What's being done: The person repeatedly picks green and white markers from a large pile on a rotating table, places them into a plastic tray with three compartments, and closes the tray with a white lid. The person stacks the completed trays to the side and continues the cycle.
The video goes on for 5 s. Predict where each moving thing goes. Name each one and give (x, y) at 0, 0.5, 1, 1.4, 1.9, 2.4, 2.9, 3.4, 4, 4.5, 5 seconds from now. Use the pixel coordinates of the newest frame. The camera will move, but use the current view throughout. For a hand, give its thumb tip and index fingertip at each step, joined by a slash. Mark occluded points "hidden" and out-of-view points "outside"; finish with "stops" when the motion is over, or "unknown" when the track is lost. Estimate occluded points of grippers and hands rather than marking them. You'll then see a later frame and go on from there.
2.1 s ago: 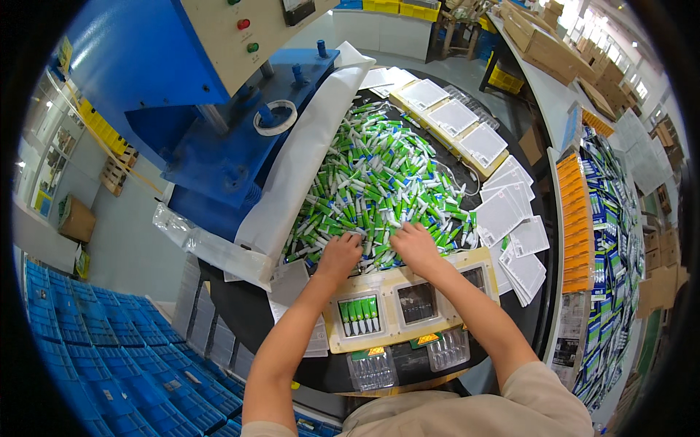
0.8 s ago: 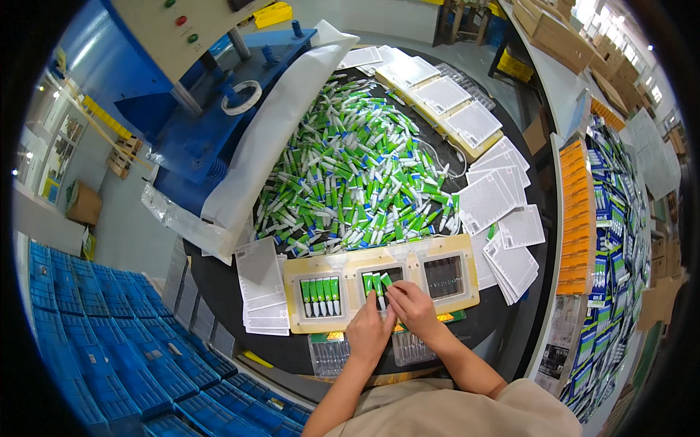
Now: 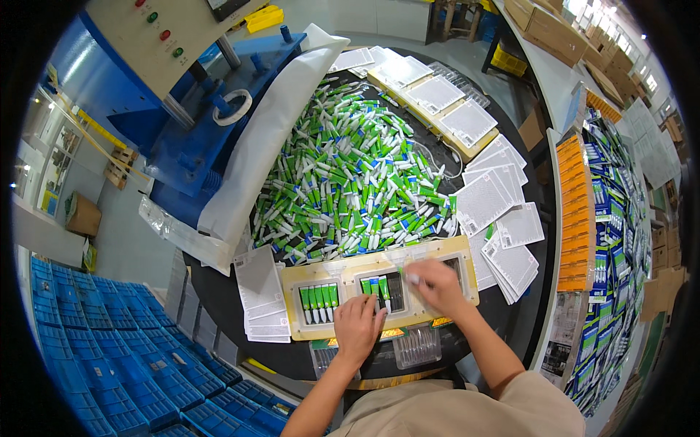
green and white marker: (413, 279) (380, 291) stops
green and white marker: hidden hidden hidden hidden hidden hidden hidden (354, 259) (400, 306) (443, 274) (445, 275)
green and white marker: hidden hidden hidden hidden hidden hidden hidden hidden hidden (443, 203) (442, 273)
left hand: (383, 310)/(376, 298) (380, 305)/(371, 300) (378, 310)/(383, 298) (390, 317)/(385, 298) (401, 322)/(392, 293) (396, 324)/(387, 296) (369, 236)/(360, 236) (335, 252)/(340, 247) (392, 302)/(387, 294) (442, 296)/(441, 284) (435, 309)/(430, 286)
right hand: (412, 281)/(407, 270) (400, 304)/(394, 293) (393, 304)/(390, 294) (384, 237)/(377, 231) (418, 309)/(412, 298) (399, 308)/(401, 293) (409, 226)/(409, 224) (405, 238)/(400, 233) (436, 294)/(427, 287) (438, 229)/(444, 224) (446, 297)/(438, 286)

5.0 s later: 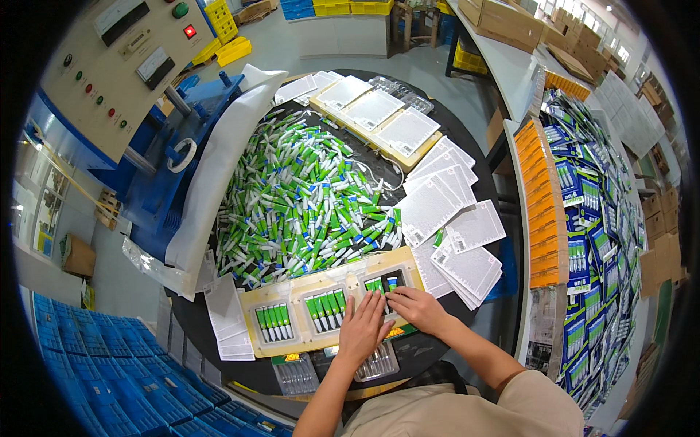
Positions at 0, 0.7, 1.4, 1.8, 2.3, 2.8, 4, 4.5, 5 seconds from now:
green and white marker: (439, 237) (439, 237) (439, 237) (439, 237) (428, 241) (405, 290) (393, 285) stops
green and white marker: hidden hidden hidden hidden hidden (365, 226) (399, 286) stops
left hand: (391, 321)/(382, 299) (386, 319)/(380, 300) (385, 320)/(379, 300) (382, 320)/(378, 299) (370, 235)/(367, 227) (364, 232)/(363, 225) (404, 318)/(390, 287) stops
right hand: (400, 308)/(389, 299) (400, 303)/(396, 292) (391, 302)/(392, 290) (383, 302)/(385, 293) (424, 232)/(435, 237) (411, 311)/(409, 303) (402, 303)/(409, 292) (416, 307)/(411, 294) (414, 299)/(409, 287)

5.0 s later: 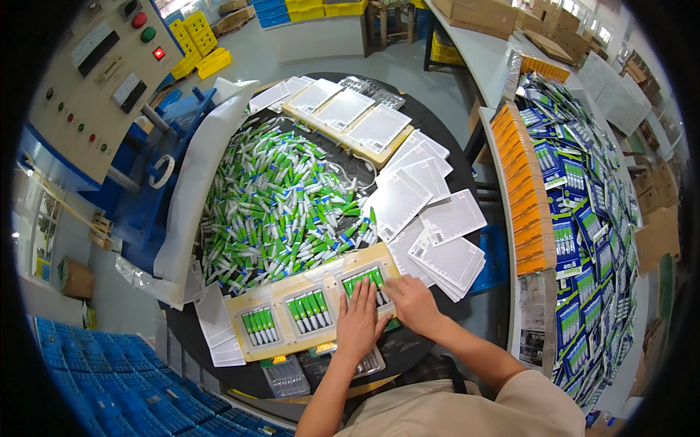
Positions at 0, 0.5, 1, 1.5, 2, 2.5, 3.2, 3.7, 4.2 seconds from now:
white backing card: (453, 217) (447, 221) (369, 283) (320, 312) stops
white backing card: (213, 315) (213, 315) (213, 315) (210, 314) (267, 333) (262, 330) stops
white backing card: (397, 203) (397, 203) (397, 203) (397, 203) (397, 203) (404, 194) (380, 285) (376, 288) (377, 290)
left hand: (390, 315)/(372, 284) (392, 317)/(380, 285) (236, 345)/(210, 322) (218, 344)/(209, 330) (283, 367)/(279, 349) (290, 353)/(271, 332) (359, 342)/(340, 314) (319, 316)/(306, 293) (335, 317)/(320, 290)
right hand: (396, 295)/(389, 283) (476, 224)/(465, 208) (387, 312)/(372, 301) (336, 350)/(318, 338) (424, 213)/(407, 196) (432, 205)/(427, 193) (375, 322)/(378, 319) (363, 322)/(371, 320) (347, 296)/(346, 272)

